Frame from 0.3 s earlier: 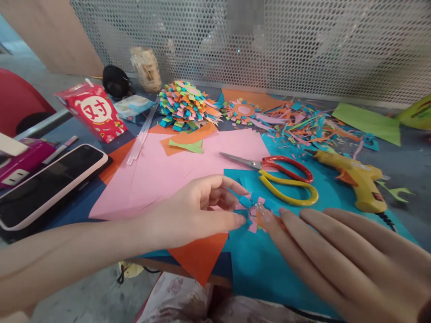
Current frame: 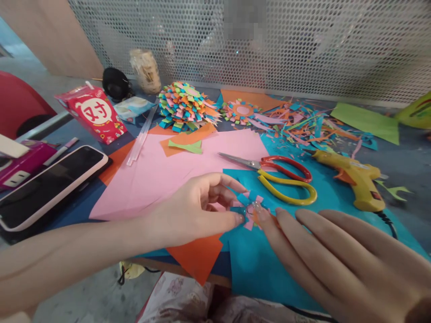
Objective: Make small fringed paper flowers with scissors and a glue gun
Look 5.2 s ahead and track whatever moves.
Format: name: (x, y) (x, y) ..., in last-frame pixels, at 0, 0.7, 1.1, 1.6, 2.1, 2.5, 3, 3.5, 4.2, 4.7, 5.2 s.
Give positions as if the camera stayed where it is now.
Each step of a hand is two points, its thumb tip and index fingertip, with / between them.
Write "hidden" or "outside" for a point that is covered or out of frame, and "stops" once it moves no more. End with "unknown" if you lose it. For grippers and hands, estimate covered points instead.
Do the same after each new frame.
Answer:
small pink, blue and orange fringed paper flower: (254, 213) (252, 208) (250, 204) (246, 202) (247, 205) (240, 180) (242, 184) (239, 181) (247, 196) (242, 192) (245, 194)
yellow hot glue gun: (355, 175) (355, 175) (355, 175) (355, 175) (355, 175) (345, 163) hidden hidden (346, 170) (360, 178) (360, 178)
left hand: (246, 222)/(243, 196) (246, 214)/(241, 190) (243, 215)/(242, 191) (242, 212)/(241, 188) (248, 206)/(243, 190) (239, 186)/(227, 172) (243, 189)/(224, 184) (240, 180)/(226, 173) (245, 193)/(227, 181) (241, 192)/(226, 184) (243, 193)/(232, 186)

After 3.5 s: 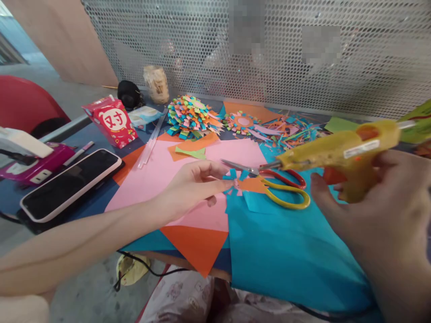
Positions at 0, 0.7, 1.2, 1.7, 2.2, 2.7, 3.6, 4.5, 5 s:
small pink, blue and orange fringed paper flower: (240, 184) (246, 197) (242, 193) (245, 195) (248, 194) (245, 199) (248, 201) (255, 196) (256, 186)
yellow hot glue gun: hidden (334, 178) (345, 185) stops
left hand: (241, 183)/(228, 177) (245, 194)/(229, 184) (241, 193)/(229, 187) (243, 194)/(233, 188) (226, 153)/(223, 155) (236, 196)/(236, 182) (232, 198)/(250, 192) (232, 218)/(268, 198) (244, 192)/(239, 174)

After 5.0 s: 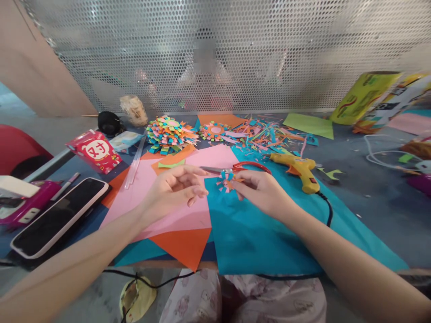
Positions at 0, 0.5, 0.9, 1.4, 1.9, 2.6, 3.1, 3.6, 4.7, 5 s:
small pink, blue and orange fringed paper flower: (226, 183) (229, 179) (241, 162) (243, 162) (243, 162) (244, 162) (246, 161) (244, 162) stops
left hand: (209, 189)/(206, 176) (205, 193)/(208, 178) (192, 191)/(195, 198) (195, 187)/(190, 186) (205, 184)/(200, 185) (207, 183)/(205, 185) (202, 186)/(195, 199) (211, 194)/(217, 183) (209, 209)/(206, 204) (211, 208)/(211, 200)
right hand: (227, 180)/(235, 191) (227, 176)/(238, 188) (240, 163)/(251, 174) (243, 163)/(252, 173) (242, 163)/(253, 173) (243, 161)/(255, 172) (244, 161)/(257, 171) (244, 162)/(258, 175) (241, 161)/(256, 173) (242, 162)/(255, 173)

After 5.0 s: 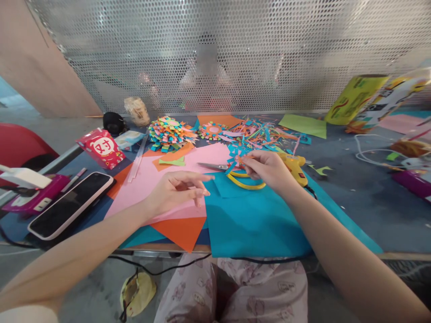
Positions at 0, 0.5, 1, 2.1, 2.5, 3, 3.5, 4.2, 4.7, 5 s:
small pink, blue and orange fringed paper flower: (236, 159) (236, 159) (237, 159) (238, 158) (239, 155) (236, 159) (266, 139) (261, 132) (268, 134) (267, 136)
left hand: (205, 195)/(205, 189) (205, 201)/(200, 197) (210, 191)/(211, 179) (206, 199)/(204, 191) (181, 218)/(182, 233) unknown
right hand: (235, 157)/(247, 167) (235, 157)/(248, 167) (235, 157)/(247, 167) (236, 156)/(249, 167) (236, 155)/(251, 166) (234, 158)/(249, 168) (272, 144)/(268, 150) (267, 135)/(265, 141) (273, 129)/(271, 135) (270, 132)/(269, 139)

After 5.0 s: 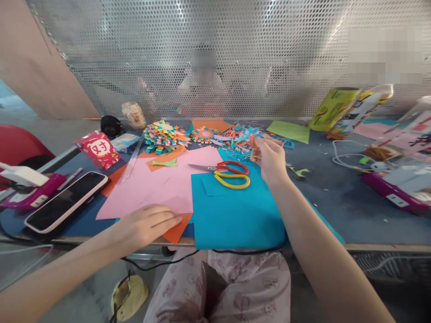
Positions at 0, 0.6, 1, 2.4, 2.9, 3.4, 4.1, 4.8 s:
small pink, blue and orange fringed paper flower: (249, 140) (249, 141) (251, 142) (241, 144) (226, 153) (210, 177) (210, 189) (206, 179)
left hand: (160, 226)/(181, 221) (225, 169)/(232, 167) (228, 166)/(228, 164) (112, 226)/(133, 227) unknown
right hand: (252, 136)/(251, 143) (253, 137)/(254, 148) (254, 138)/(253, 145) (245, 143)/(245, 151) (230, 151)/(237, 162) (213, 178)/(215, 181) (214, 185)/(216, 188) (256, 163)/(275, 163)

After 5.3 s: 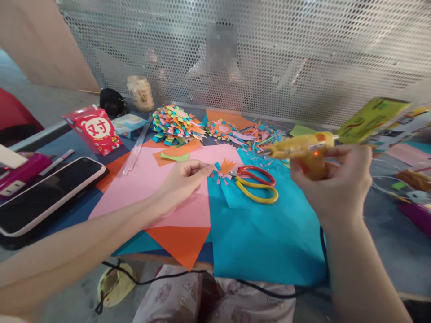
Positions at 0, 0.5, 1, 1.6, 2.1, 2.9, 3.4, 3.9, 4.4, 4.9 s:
small pink, blue and orange fringed paper flower: (222, 171) (219, 169) (219, 169) (219, 169) (215, 166) (216, 164) (222, 167) (229, 179) (232, 184) (235, 190)
yellow hot glue gun: (304, 150) (289, 165) (288, 165) (282, 169) (285, 165) (283, 157) (289, 166) (294, 177) stops
left hand: (217, 166)/(211, 178) (212, 163)/(207, 175) (213, 163)/(206, 175) (212, 163)/(206, 175) (208, 159)/(201, 171) (209, 157)/(202, 169) (215, 162)/(205, 174) (219, 172)/(218, 181) (221, 176)/(219, 186) (225, 184)/(223, 190)
right hand: (289, 164)/(324, 160) (271, 173)/(292, 185) (273, 173)/(294, 186) (273, 177)/(294, 191) (276, 174)/(299, 195) (277, 169)/(300, 167) (267, 167)/(282, 170) (241, 195)/(247, 204) (234, 201)/(247, 208) (235, 196)/(246, 209)

